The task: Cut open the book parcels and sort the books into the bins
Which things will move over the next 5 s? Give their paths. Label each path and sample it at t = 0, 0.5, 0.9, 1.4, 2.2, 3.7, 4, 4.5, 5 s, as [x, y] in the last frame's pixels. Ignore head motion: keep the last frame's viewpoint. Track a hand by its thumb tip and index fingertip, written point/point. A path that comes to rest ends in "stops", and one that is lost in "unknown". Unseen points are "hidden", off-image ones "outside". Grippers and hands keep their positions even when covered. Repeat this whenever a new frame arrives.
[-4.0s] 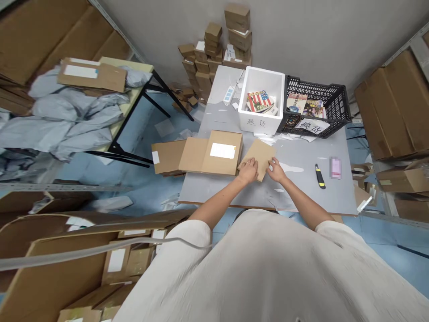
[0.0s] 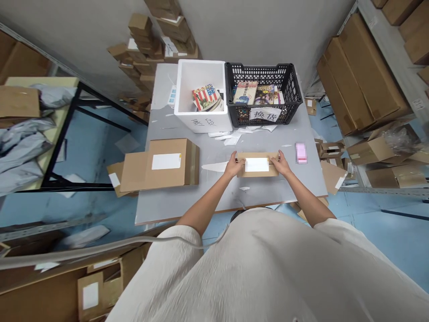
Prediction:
small cardboard parcel with white label: [257, 165] [257, 164] [258, 167] [258, 166] [257, 163] [257, 154] [246, 160] [267, 156] [256, 157]
left hand: [243, 160]/[236, 151] [241, 164]/[236, 158] [243, 169]/[239, 161] [245, 158]/[235, 148] [240, 164]/[236, 156] [255, 158]/[257, 155] [237, 160]/[240, 158] [257, 159]/[259, 157] [247, 158]/[246, 150]
right hand: [271, 157]/[278, 148] [275, 159]/[278, 157] [274, 163]/[276, 159] [272, 157]/[277, 149] [274, 160]/[277, 158] [258, 158]/[257, 152] [253, 162]/[255, 154] [273, 157]/[275, 151] [264, 161]/[263, 156]

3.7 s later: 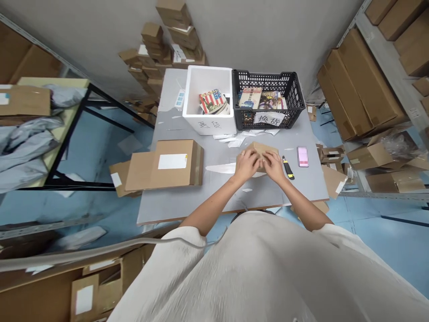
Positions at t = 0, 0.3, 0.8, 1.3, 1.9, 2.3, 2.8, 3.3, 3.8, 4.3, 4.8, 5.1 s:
small cardboard parcel with white label: [261, 157] [251, 161] [271, 158] [260, 159] [257, 164] stops
black and yellow utility knife: [288, 167] [288, 167] [288, 167] [288, 167] [288, 167] [287, 164] [288, 162] [292, 167] [267, 160] [246, 165] [245, 163] [249, 162]
left hand: [260, 160]/[262, 157] [242, 162]/[244, 159] [261, 161]/[262, 159] [251, 159]/[250, 152] [240, 169]/[240, 159] [247, 172]/[250, 167] [246, 173]/[249, 166] [247, 173]/[250, 166] [248, 173]/[253, 169] stops
right hand: [262, 160]/[261, 154] [257, 164]/[259, 157] [277, 160]/[279, 154] [268, 163]/[266, 158] [274, 168]/[274, 160] [286, 170]/[287, 165] [283, 170]/[286, 165] [286, 166]/[286, 165] [271, 161]/[271, 162] [258, 166]/[257, 164] stops

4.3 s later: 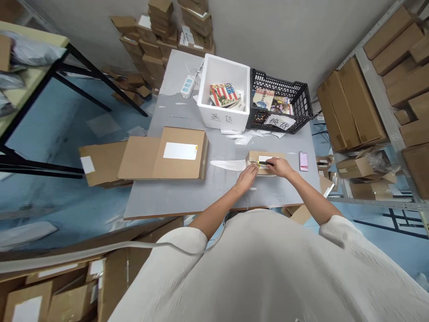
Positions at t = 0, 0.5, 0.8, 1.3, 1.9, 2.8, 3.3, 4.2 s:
black and yellow utility knife: [266, 163] [265, 162] [267, 161] [276, 161] [297, 163] [294, 163] [289, 161] [295, 169]
left hand: [255, 173]/[261, 170] [254, 174]/[260, 170] [256, 173]/[259, 171] [255, 172]/[257, 171] [253, 172]/[255, 171] [266, 174]/[268, 165] stops
right hand: [267, 166]/[264, 165] [266, 164]/[265, 164] [267, 163]/[265, 164] [279, 163]/[277, 164] [300, 165]/[298, 166] [294, 165]/[291, 165] [289, 161]/[286, 162] [289, 170]/[292, 173]

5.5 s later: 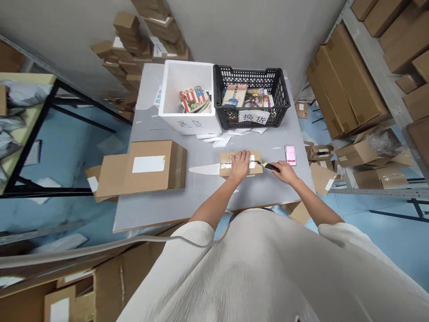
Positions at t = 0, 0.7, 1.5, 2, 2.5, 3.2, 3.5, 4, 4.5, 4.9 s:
small cardboard parcel with white label: [241, 164] [242, 164] [241, 164] [250, 165] [250, 165] [245, 162] [239, 164] stops
black and yellow utility knife: [270, 166] [278, 158] [248, 153] [262, 161] [261, 148] [267, 155] [263, 164] [272, 161] [267, 160] [271, 164]
left hand: [248, 162]/[250, 152] [247, 162]/[249, 153] [237, 176]/[236, 166] [240, 168]/[242, 165] [259, 171]/[252, 159] [242, 177]/[254, 161] [241, 175]/[249, 160] [250, 173]/[253, 163] stops
right hand: [271, 170]/[269, 165] [278, 162]/[277, 157] [248, 158]/[248, 154] [262, 167]/[263, 162] [259, 153]/[260, 150] [265, 158]/[267, 158] [259, 166]/[261, 166] [273, 162]/[274, 163] [271, 159]/[267, 159] [272, 166]/[272, 168]

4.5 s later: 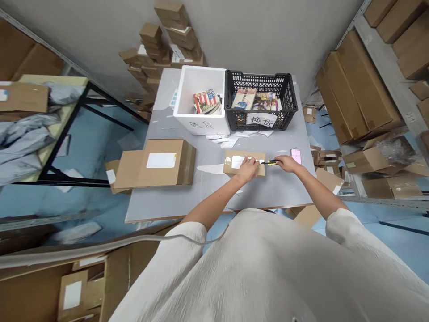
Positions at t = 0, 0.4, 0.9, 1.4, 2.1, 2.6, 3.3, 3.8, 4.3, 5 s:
small cardboard parcel with white label: [244, 164] [245, 163] [244, 164] [244, 164] [245, 163] [245, 163] [245, 164] [245, 163] [251, 175] [251, 162]
black and yellow utility knife: [272, 162] [276, 167] [273, 167] [278, 166] [273, 168] [275, 168] [277, 164] [265, 167] [273, 161] [271, 164]
left hand: [254, 175]/[259, 164] [254, 175]/[259, 165] [254, 175]/[260, 165] [254, 166]/[258, 157] [255, 163]/[258, 152] [255, 164]/[258, 153] [251, 169]/[249, 157] [235, 176]/[229, 159] [241, 170]/[236, 165] [237, 174]/[232, 160]
right hand: [277, 162]/[273, 162] [277, 168]/[277, 171] [275, 168]/[274, 171] [278, 167]/[279, 168] [274, 172]/[273, 167] [275, 172]/[274, 166] [275, 168]/[276, 164] [262, 172]/[264, 168] [270, 165]/[273, 163] [268, 168]/[271, 168]

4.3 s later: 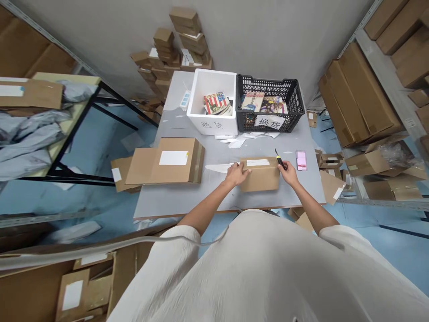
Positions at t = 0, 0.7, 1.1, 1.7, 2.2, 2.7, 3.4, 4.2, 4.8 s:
small cardboard parcel with white label: [259, 174] [259, 162] [261, 167] [263, 169] [262, 155] stops
black and yellow utility knife: [280, 161] [278, 164] [282, 166] [287, 159] [282, 156] [265, 152] [259, 152] [277, 150] [296, 152]
left hand: [249, 169]/[244, 164] [245, 173]/[240, 160] [247, 180]/[242, 163] [246, 168]/[243, 162] [248, 172]/[252, 161] [253, 171]/[256, 160] [253, 171]/[255, 161] [253, 170]/[255, 160] [252, 168]/[254, 159]
right hand: [278, 164]/[280, 163] [276, 168]/[277, 168] [280, 170]/[282, 170] [285, 161]/[286, 162] [280, 159]/[280, 157] [264, 153]/[264, 154] [261, 153]/[260, 154] [277, 153]/[278, 154] [297, 154]/[297, 155]

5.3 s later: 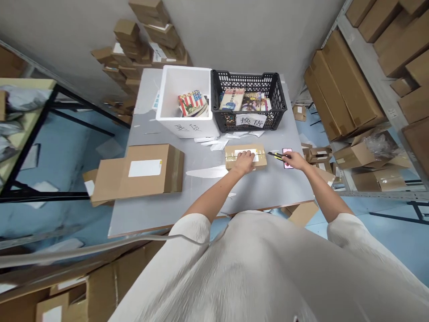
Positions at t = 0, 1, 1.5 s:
black and yellow utility knife: [280, 157] [270, 159] [274, 163]
right hand: [283, 157]/[280, 159] [273, 159]/[274, 163] [275, 164]/[276, 167]

